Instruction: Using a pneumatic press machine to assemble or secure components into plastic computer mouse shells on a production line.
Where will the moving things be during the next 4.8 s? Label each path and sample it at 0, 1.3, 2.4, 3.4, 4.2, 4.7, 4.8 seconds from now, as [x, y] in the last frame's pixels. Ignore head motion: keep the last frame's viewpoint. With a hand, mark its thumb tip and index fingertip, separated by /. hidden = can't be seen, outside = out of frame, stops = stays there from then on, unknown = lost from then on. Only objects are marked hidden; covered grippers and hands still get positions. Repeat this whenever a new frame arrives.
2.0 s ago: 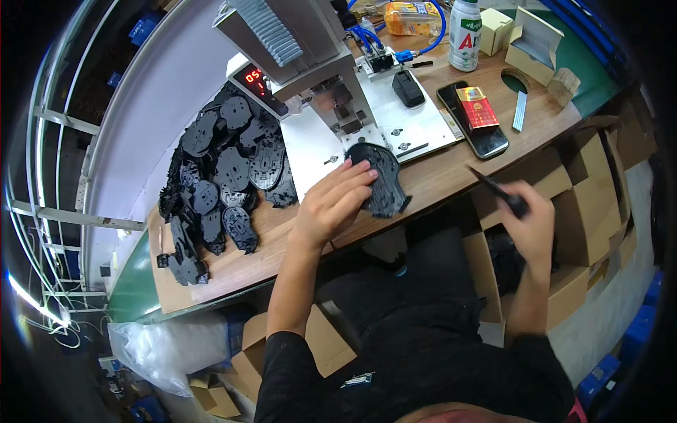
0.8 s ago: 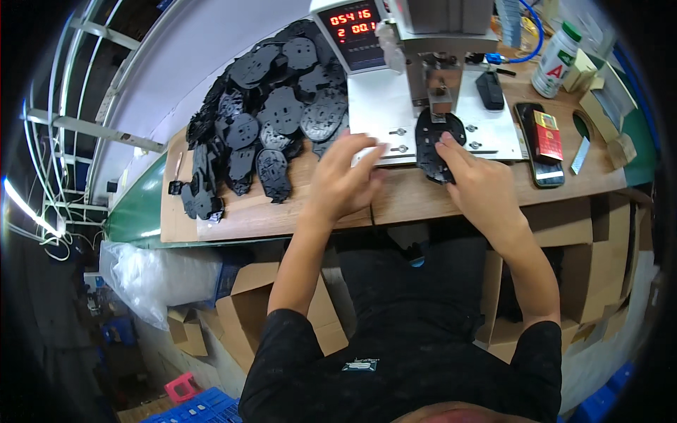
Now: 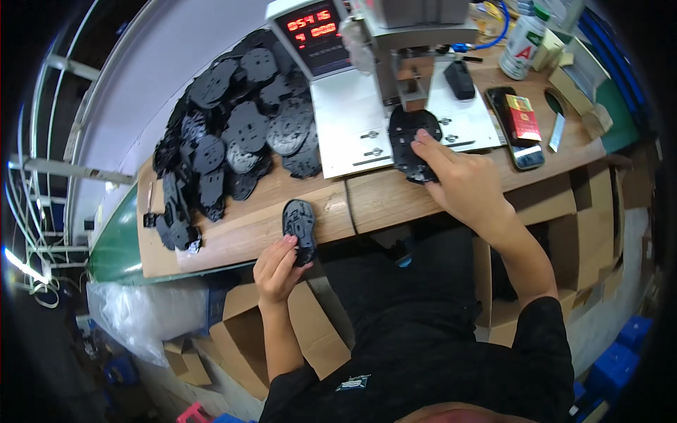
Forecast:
black plastic mouse shell: [415, 143] [536, 252] hidden hidden hidden hidden hidden
black plastic mouse shell: [299, 229] [419, 143] [414, 143] [442, 142] hidden hidden hidden
black plastic mouse shell: [289, 129] [289, 129] hidden [383, 158] [420, 141] [415, 139] [413, 139]
left hand: [311, 260]/[295, 253] [402, 165]/[407, 158] [311, 123]/[282, 95] [372, 190]/[374, 192] [413, 175]/[409, 170] [400, 177]/[401, 174] [400, 178]/[402, 176]
right hand: [429, 181]/[422, 147] [535, 257]/[545, 241] [427, 180]/[418, 151] [452, 167]/[448, 138] [521, 240]/[530, 221] [424, 183]/[418, 144] [423, 182]/[417, 145]

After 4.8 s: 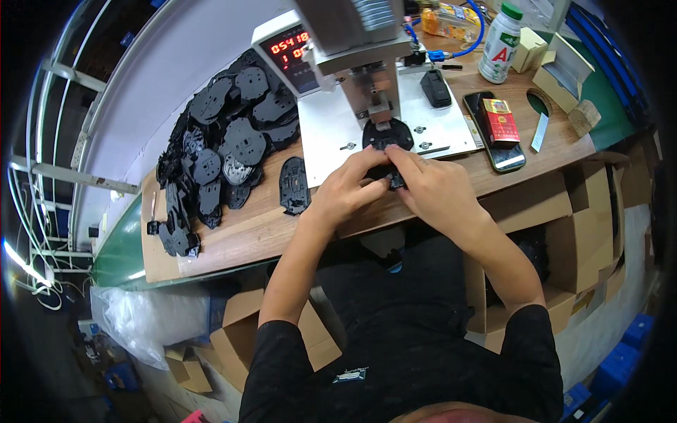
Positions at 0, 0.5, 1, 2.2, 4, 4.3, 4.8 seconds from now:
black plastic mouse shell: [388, 148] [392, 151] [390, 152] [543, 269] hidden hidden hidden
black plastic mouse shell: [294, 185] [293, 200] [301, 231] [398, 140] [380, 148] [404, 147] [547, 268]
black plastic mouse shell: [243, 141] [243, 141] [243, 141] [243, 141] [279, 210] [328, 209] [394, 153]
left hand: [380, 186]/[380, 184] [300, 235]/[296, 207] [308, 251]/[310, 236] [380, 169]/[393, 154] [282, 221]/[278, 210] [316, 221]/[317, 219] [369, 168]/[382, 163]
right hand: [402, 188]/[392, 153] [409, 187]/[402, 157] [410, 187]/[401, 162] [539, 272]/[544, 259] [403, 186]/[396, 150] [409, 183]/[398, 144] [537, 270]/[542, 256]

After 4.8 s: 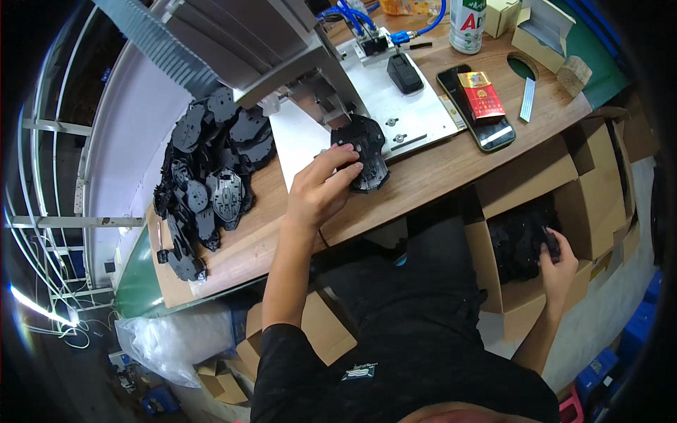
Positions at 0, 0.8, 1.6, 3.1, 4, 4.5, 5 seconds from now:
black plastic mouse shell: [551, 245] [517, 213] hidden hidden hidden hidden hidden
black plastic mouse shell: [227, 196] [227, 196] [227, 196] [248, 233] [260, 233] stops
left hand: [344, 172]/[354, 165] [333, 171]/[342, 168] [346, 179]/[356, 164] [254, 239]/[247, 225] [262, 234]/[258, 230] stops
right hand: [544, 245]/[547, 229] [523, 234]/[525, 221] [385, 198]/[368, 159] [380, 182]/[371, 162] [386, 187]/[371, 161] stops

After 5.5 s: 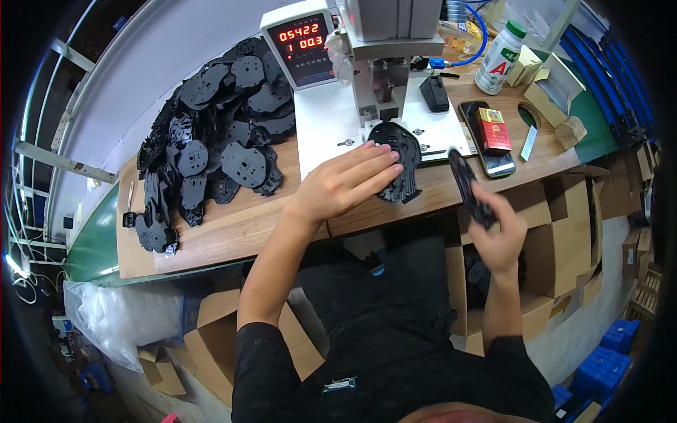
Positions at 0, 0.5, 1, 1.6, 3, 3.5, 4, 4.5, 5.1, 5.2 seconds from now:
black plastic mouse shell: [469, 188] [431, 270] [428, 268] [425, 275] hidden hidden hidden hidden hidden hidden
black plastic mouse shell: [395, 161] [398, 146] [399, 149] [400, 152] [408, 183] [449, 276] [443, 296] [447, 288] stops
left hand: [373, 177]/[395, 163] [378, 168]/[392, 151] [368, 169]/[388, 153] [354, 168]/[380, 154] [389, 198]/[401, 184] [444, 282]/[447, 272] [432, 307]/[444, 290] [430, 298]/[442, 282] [437, 302]/[441, 286] [436, 302]/[440, 283]
right hand: [468, 221]/[469, 191] [433, 296]/[434, 279] [433, 263]/[434, 255] [428, 263]/[431, 262] [427, 267]/[428, 266] [465, 254]/[460, 257] [467, 249]/[464, 250] [475, 91]/[437, 84] [444, 304]/[449, 272] [443, 300]/[450, 272]

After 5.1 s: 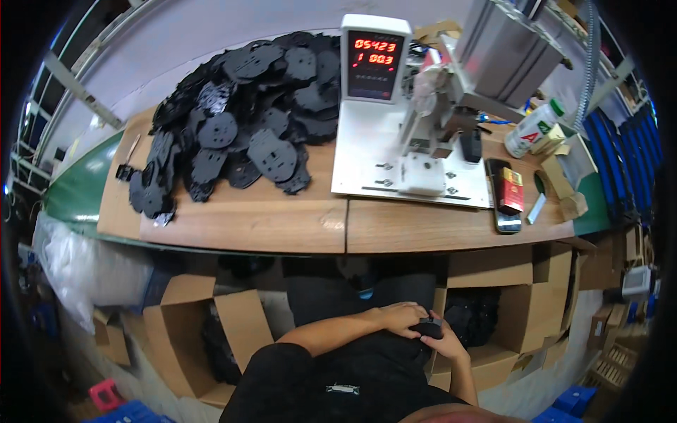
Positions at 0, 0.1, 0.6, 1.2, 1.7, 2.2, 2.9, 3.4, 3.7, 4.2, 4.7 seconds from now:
black plastic mouse shell: [427, 329] [425, 325] [472, 326] hidden hidden hidden hidden hidden hidden hidden hidden
black plastic mouse shell: [295, 172] [295, 172] [295, 172] [295, 172] [311, 194] [306, 197] [422, 188] stops
black plastic mouse shell: [272, 154] [272, 154] [272, 154] [274, 196] [281, 177] [254, 185] [288, 195] [290, 193] [292, 197] [302, 198] [304, 225]
left hand: [414, 338]/[420, 324] [413, 337]/[420, 320] [331, 234]/[333, 219] [298, 224]/[278, 187] [287, 185]/[253, 159] [253, 186]/[232, 166] [279, 206]/[282, 188] [285, 204]/[292, 192] [282, 213]/[295, 194] [287, 214]/[306, 198] [291, 246]/[310, 229]
right hand: [422, 341]/[430, 311] [421, 337]/[431, 312] [480, 324]/[480, 326] [373, 298]/[372, 290] [305, 260]/[300, 227] [308, 237]/[308, 214] [429, 217]/[435, 202] [432, 210]/[425, 182] [425, 209]/[421, 186] [422, 218]/[421, 187] [422, 225]/[422, 190]

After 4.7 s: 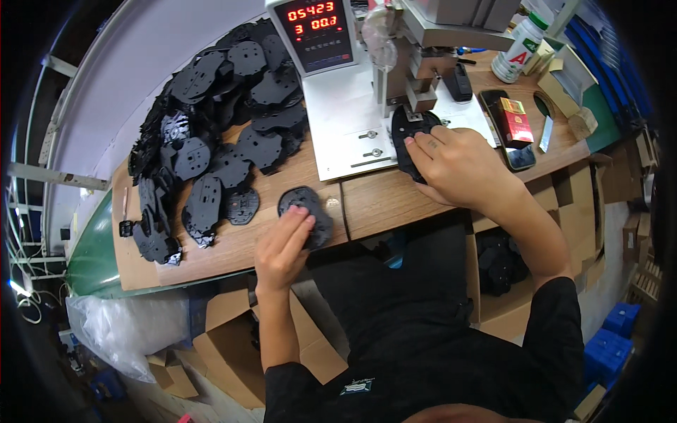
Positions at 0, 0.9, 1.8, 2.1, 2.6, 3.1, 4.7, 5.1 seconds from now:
black plastic mouse shell: [415, 140] [421, 142] [520, 263] hidden hidden hidden hidden hidden
black plastic mouse shell: [306, 216] [293, 209] [417, 141] [417, 144] [415, 141] [417, 138] [525, 257] hidden
black plastic mouse shell: [202, 207] [202, 207] [202, 207] [202, 207] [202, 207] [191, 223] [394, 133] [399, 131]
left hand: [300, 241]/[312, 219] [292, 230]/[295, 211] [404, 163]/[420, 144] [401, 166]/[420, 148] [399, 163]/[416, 141] [228, 187]/[206, 181] [382, 164]/[396, 138] [396, 169]/[405, 143]
right hand: [428, 181]/[417, 144] [429, 182]/[415, 146] [518, 262]/[522, 257] [495, 231]/[497, 216] [429, 183]/[419, 129] [435, 172]/[424, 141] [523, 265]/[534, 253] [457, 200]/[460, 173]

